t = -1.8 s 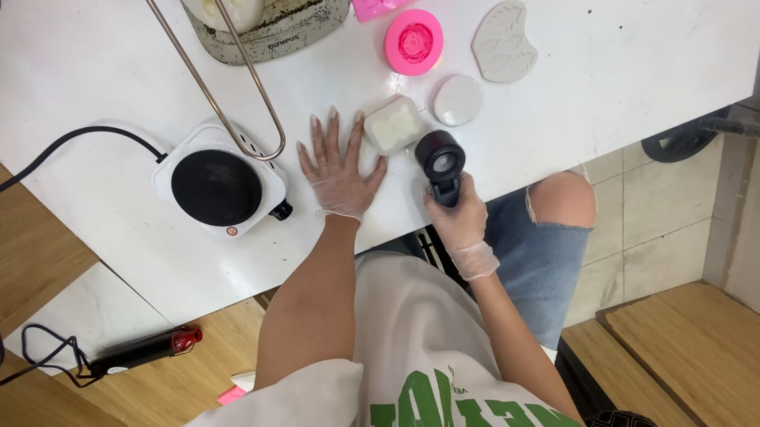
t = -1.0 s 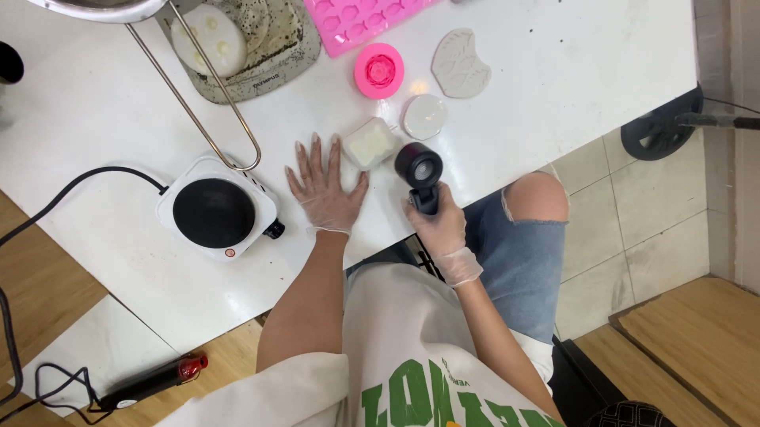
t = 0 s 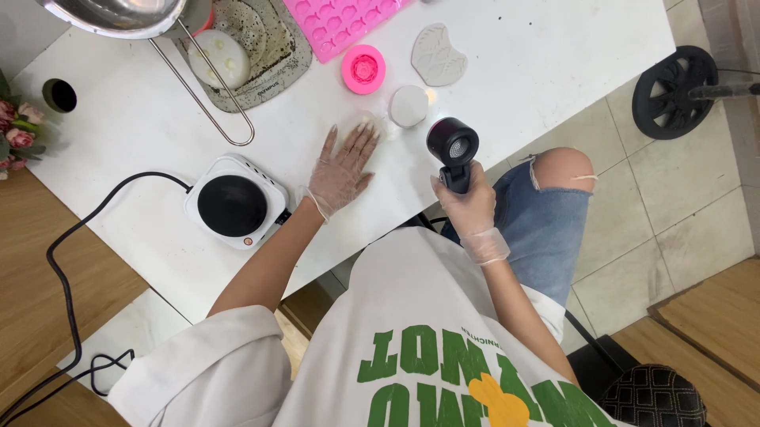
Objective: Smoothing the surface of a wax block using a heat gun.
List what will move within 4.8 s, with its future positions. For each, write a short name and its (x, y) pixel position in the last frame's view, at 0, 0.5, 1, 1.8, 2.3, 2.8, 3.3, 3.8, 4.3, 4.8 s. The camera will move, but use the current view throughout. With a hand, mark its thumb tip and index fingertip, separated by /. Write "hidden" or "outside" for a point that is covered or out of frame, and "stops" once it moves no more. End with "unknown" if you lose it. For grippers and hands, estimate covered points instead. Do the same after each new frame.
black handheld blower (heat gun): (454, 151) (437, 150) (429, 156) (440, 159) (417, 166) (408, 171) (407, 174) (409, 173) (405, 180) (395, 183)
white rectangular wax block in mold: (362, 123) (362, 123) (365, 145) (379, 178) (374, 178) (372, 177) (364, 174) (367, 181) (366, 174) (343, 192)
left hand: (370, 176)/(378, 135) (368, 176)/(375, 135) (376, 153)/(369, 119) (381, 154)/(389, 150) (390, 159)/(387, 152) (393, 161)/(382, 150) (383, 176)/(374, 143) (391, 187)/(376, 145) (389, 178)/(363, 132) (381, 192)/(344, 159)
right hand: (433, 175)/(455, 167) (418, 180)/(441, 164) (413, 187)/(434, 169) (417, 186)/(439, 178) (405, 199)/(427, 175) (402, 205)/(420, 180) (402, 211)/(419, 187) (403, 207)/(419, 188) (398, 213)/(417, 191) (385, 225)/(406, 195)

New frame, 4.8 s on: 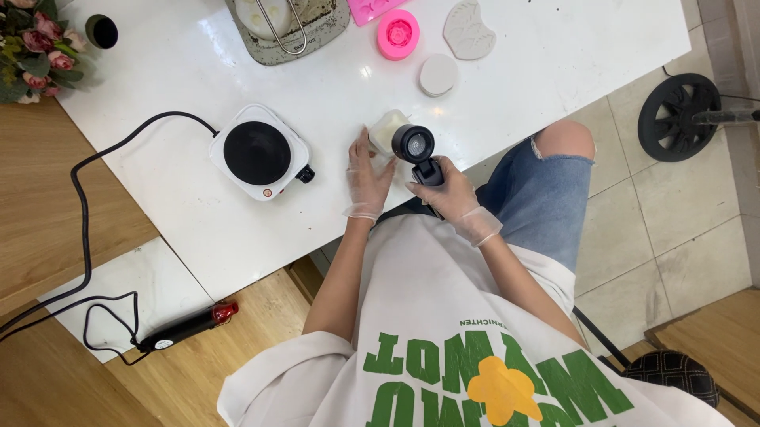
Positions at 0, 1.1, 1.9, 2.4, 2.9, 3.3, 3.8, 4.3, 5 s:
black handheld blower (heat gun): (417, 151) (405, 157) (406, 155) (404, 145) (393, 121) (391, 119) (386, 99) (392, 120) (376, 133)
left hand: (398, 164)/(367, 127) (407, 147)/(375, 123) (403, 145)/(365, 136) (394, 156)/(366, 155) (413, 120)/(384, 125) (397, 131)/(394, 121) (386, 80)/(371, 95) (405, 118)/(377, 118) (396, 134)/(362, 137)
right hand: (405, 189)/(424, 165) (403, 192)/(418, 169) (409, 192)/(421, 164) (405, 174)/(415, 162) (395, 156)/(406, 146) (405, 141)/(401, 143) (373, 137)/(388, 113) (380, 166)/(390, 145) (374, 162)/(378, 149)

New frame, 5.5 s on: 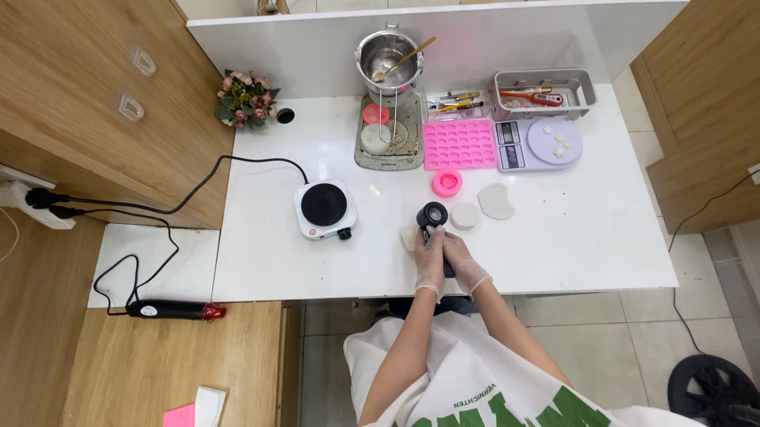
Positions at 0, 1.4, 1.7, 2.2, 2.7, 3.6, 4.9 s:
black handheld blower (heat gun): (433, 222) (451, 242) stops
left hand: (444, 219)/(422, 222) (426, 257)/(411, 231) stops
right hand: (422, 236)/(424, 237) (435, 258)/(444, 258) stops

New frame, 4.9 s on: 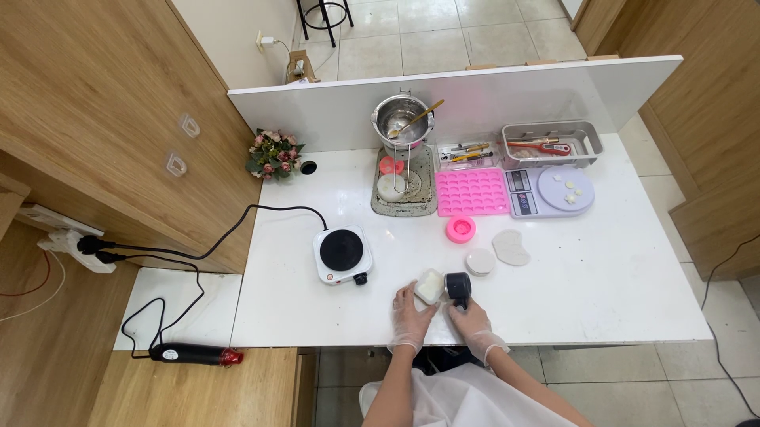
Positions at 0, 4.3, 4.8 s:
black handheld blower (heat gun): (458, 289) (472, 281) (462, 291)
right hand: (449, 308)/(456, 308) (468, 300)/(470, 300) (454, 309)/(457, 308)

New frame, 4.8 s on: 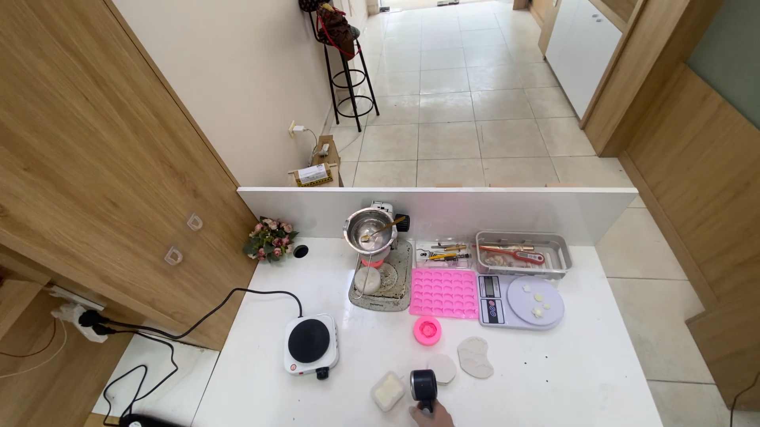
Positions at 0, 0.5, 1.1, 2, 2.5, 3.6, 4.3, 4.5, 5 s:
black handheld blower (heat gun): (424, 388) (419, 410) (410, 409) (398, 406) (404, 404) (404, 401) stops
right hand: (411, 408)/(418, 406) outside outside/(412, 423) (389, 423)/(403, 420) (392, 424)/(408, 418) (392, 415)/(409, 408) (398, 416)/(412, 408) stops

